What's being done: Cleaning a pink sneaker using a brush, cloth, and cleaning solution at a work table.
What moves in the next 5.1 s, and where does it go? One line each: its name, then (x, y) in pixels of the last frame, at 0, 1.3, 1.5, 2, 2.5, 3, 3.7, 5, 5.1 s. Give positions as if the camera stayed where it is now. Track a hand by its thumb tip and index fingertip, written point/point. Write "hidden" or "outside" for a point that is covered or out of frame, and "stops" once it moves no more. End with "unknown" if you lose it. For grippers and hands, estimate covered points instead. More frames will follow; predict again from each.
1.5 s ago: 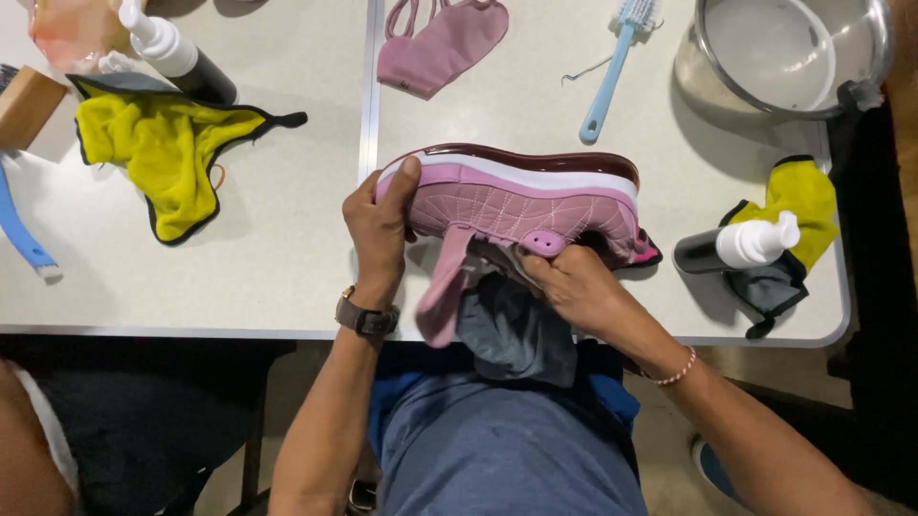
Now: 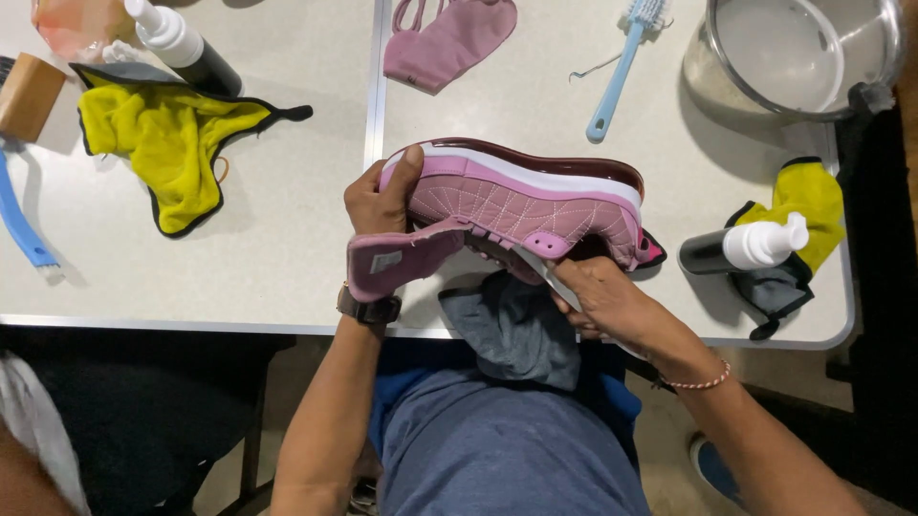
pink sneaker: (514, 205) (519, 214) (505, 198) (492, 191) (503, 203) (502, 193) (493, 167) (513, 143) (511, 151)
white brush with gray bristles: (548, 275) (554, 283) (530, 261) (537, 254) (579, 262) (580, 261) (596, 262) (610, 217) (604, 242)
left hand: (423, 155)/(422, 182) (429, 152)/(425, 178) (410, 144)/(408, 168) (390, 148)/(390, 171) (406, 151)/(401, 171) (414, 155)/(403, 169) (394, 161)/(392, 180) (451, 175)/(404, 154) (449, 172)/(401, 153)
right hand: (541, 256)/(555, 308) (556, 288)/(577, 326) (543, 280)/(567, 327) (548, 279)/(577, 320) (580, 282)/(613, 315) (603, 298)/(629, 338) (620, 311)/(659, 343) (622, 258)/(630, 301) (611, 286)/(625, 326)

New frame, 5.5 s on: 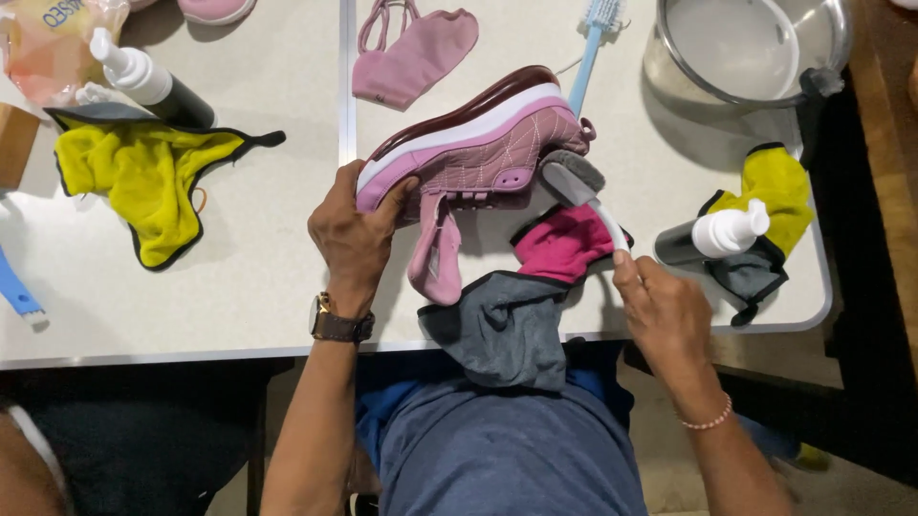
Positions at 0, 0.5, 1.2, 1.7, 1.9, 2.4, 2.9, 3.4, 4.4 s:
pink sneaker: (470, 149) (467, 148) (466, 153) (467, 149) (459, 155) (441, 196) (442, 181) (441, 194) (454, 211)
white brush with gray bristles: (604, 215) (597, 191) (582, 237) (588, 224) (573, 218) (605, 213) (557, 226) (531, 219) (571, 228)
left hand: (418, 180)/(370, 166) (408, 182)/(368, 180) (403, 173)/(363, 176) (401, 170)/(365, 175) (395, 181)/(364, 185) (305, 193)/(296, 176) (479, 208)/(485, 198) (472, 205)/(482, 191) (490, 218)/(481, 225)
right hand: (617, 262)/(634, 304) (602, 239)/(624, 270) (604, 271)/(620, 312) (605, 258)/(603, 306) (590, 252)/(588, 299) (618, 250)/(606, 297) (569, 268)/(555, 312) (542, 264)/(549, 311) (581, 260)/(605, 307)

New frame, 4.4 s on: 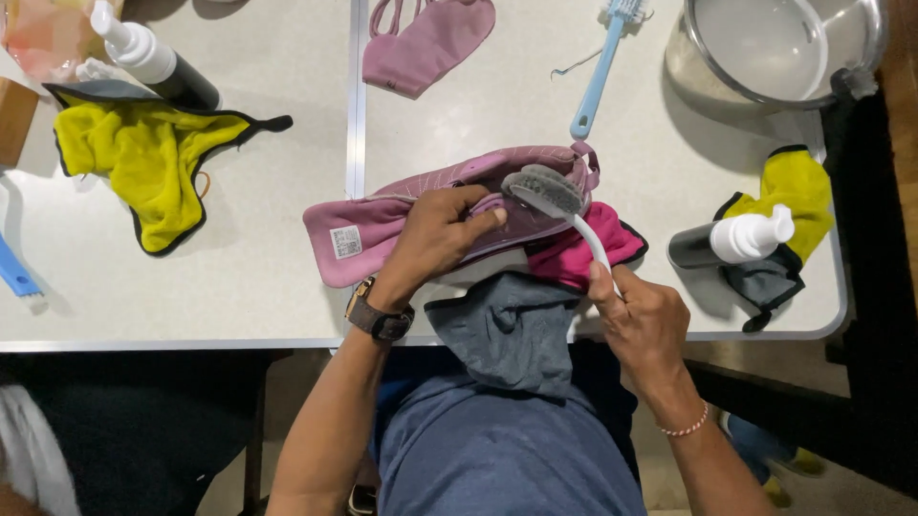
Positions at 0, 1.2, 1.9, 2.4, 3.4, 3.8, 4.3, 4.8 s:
pink sneaker: (466, 209) (482, 212) (488, 209) (486, 213) (479, 206) stops
white brush with gray bristles: (585, 231) (593, 243) (557, 223) (549, 221) (563, 256) (558, 261) (568, 230) (561, 247)
left hand: (503, 218)/(493, 225) (516, 220)/(516, 227) (523, 221)/(526, 229) (528, 217)/(524, 229) (518, 239)/(531, 220) (516, 229)/(528, 218) (519, 225)/(529, 215) (516, 223)/(532, 211)
right hand: (595, 264)/(618, 313) (602, 270)/(618, 320) (570, 265)/(587, 307) (561, 254)/(575, 295) (572, 273)/(586, 312) (566, 276)/(581, 323) (572, 255)/(578, 301) (562, 264)/(569, 309)

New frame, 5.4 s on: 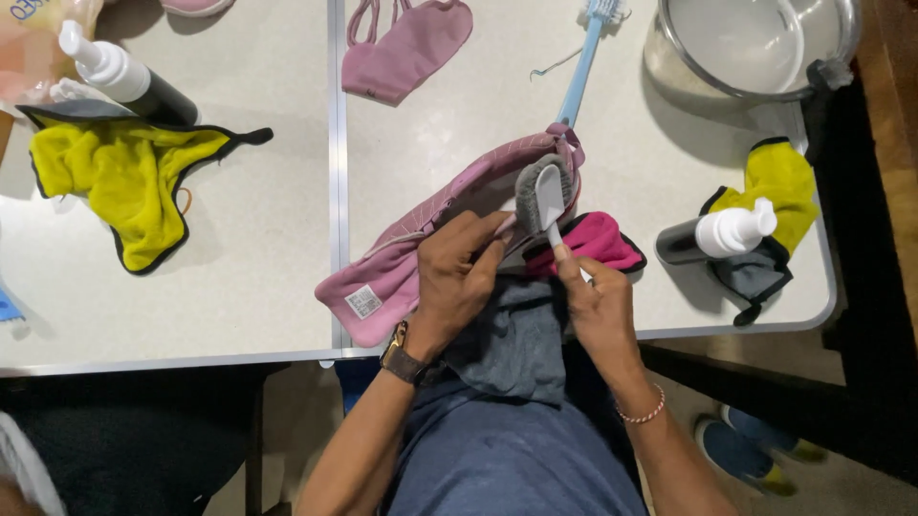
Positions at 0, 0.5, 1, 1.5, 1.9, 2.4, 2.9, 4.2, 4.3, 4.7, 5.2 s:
pink sneaker: (459, 209) (460, 208) (460, 203) (462, 205) (464, 197) (468, 204) (468, 195) (478, 208) stops
white brush with gray bristles: (554, 235) (548, 250) (538, 259) (535, 256) (534, 268) (540, 242) (540, 256) (583, 231) (575, 250) (553, 254) (605, 252)
left hand: (501, 231)/(509, 216) (499, 228)/(507, 211) (498, 224)/(505, 207) (499, 224)/(506, 205) (500, 220)/(512, 201) (503, 227)/(516, 210) (505, 220)/(516, 201) (517, 236)/(526, 220) (514, 236)/(522, 226) (510, 233)/(511, 231) (524, 234)/(527, 209)
right hand: (557, 258)/(559, 302) (550, 267)/(554, 308) (545, 276)/(556, 320) (545, 267)/(549, 316) (540, 280)/(545, 330) (545, 262)/(549, 313) (545, 272)/(550, 321) (590, 246)/(608, 293) (585, 256)/(606, 306) (566, 265)/(592, 308) (615, 261)/(624, 322)

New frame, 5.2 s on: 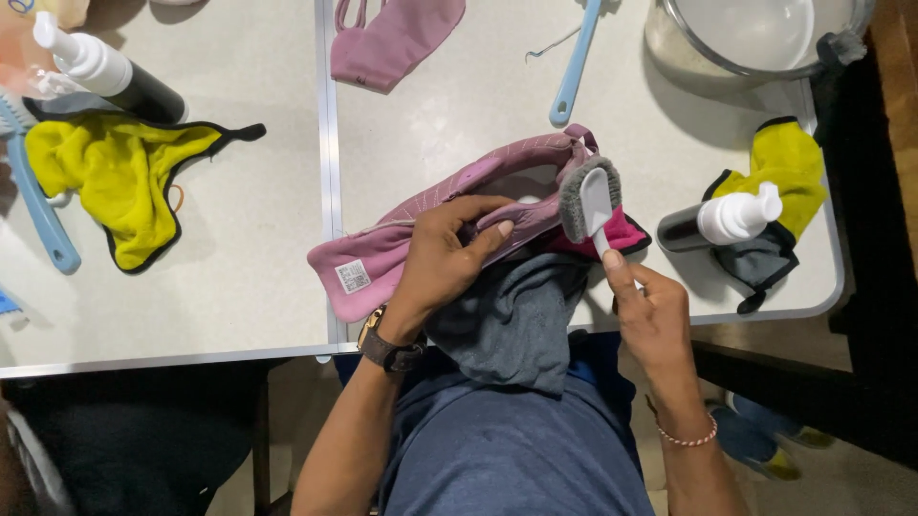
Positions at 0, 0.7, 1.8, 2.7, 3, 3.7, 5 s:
white brush with gray bristles: (601, 242) (596, 251) (631, 241) (583, 199) (581, 175) (570, 173) (567, 218)
left hand: (515, 226)/(518, 200) (528, 221)/(535, 216) (541, 246)/(532, 213) (557, 178)/(566, 174) (548, 182)/(554, 183) (543, 176)/(546, 172) (552, 173)/(555, 162)
right hand: (612, 251)/(622, 313) (600, 259)/(612, 319) (635, 255)/(627, 312) (589, 215)/(588, 272) (582, 203)/(594, 265) (581, 196)/(593, 258) (574, 227)/(587, 289)

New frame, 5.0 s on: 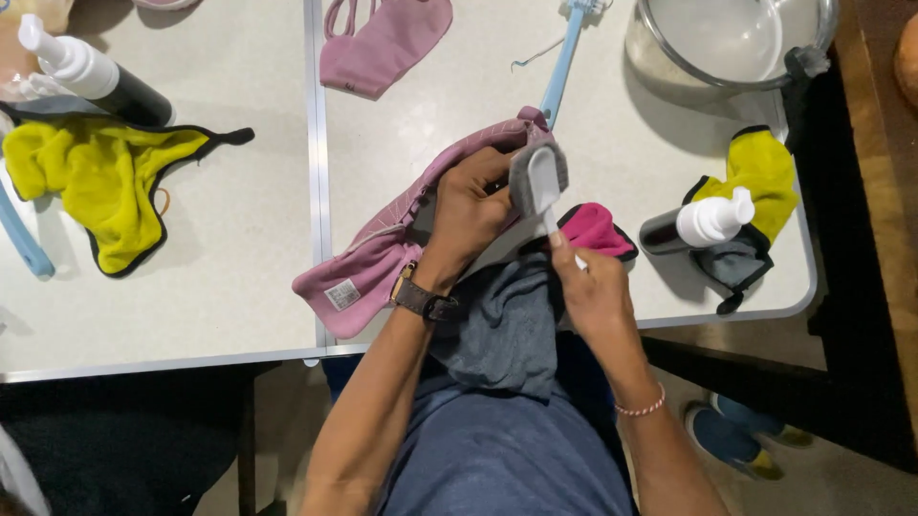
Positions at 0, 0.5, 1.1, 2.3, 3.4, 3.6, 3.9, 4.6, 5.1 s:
pink sneaker: (436, 204) (433, 209) (431, 202) (433, 203) (437, 220) (433, 218) (434, 217) (429, 212) (406, 214)
white brush with gray bristles: (549, 222) (551, 180) (546, 228) (552, 196) (556, 164) (572, 186) stops
gray and magenta cloth: (512, 307) (512, 307) (512, 307) (512, 307) (512, 307) (512, 307) (512, 307) (512, 307) (541, 287)
left hand: (535, 179)/(537, 169) (524, 184)/(531, 170) (532, 177)/(532, 165) (529, 182)/(529, 167) (535, 230)/(536, 189) (533, 241)/(537, 187) (533, 244)/(537, 185) (517, 219)/(524, 172) (502, 216)/(507, 168)
right hand: (556, 232)/(569, 291) (560, 195)/(577, 261) (555, 232)/(569, 295) (560, 213)/(571, 273) (569, 186)/(572, 183) (550, 279)/(568, 255) (782, 259)/(766, 271) (655, 303)/(666, 295) (595, 275)/(592, 294)

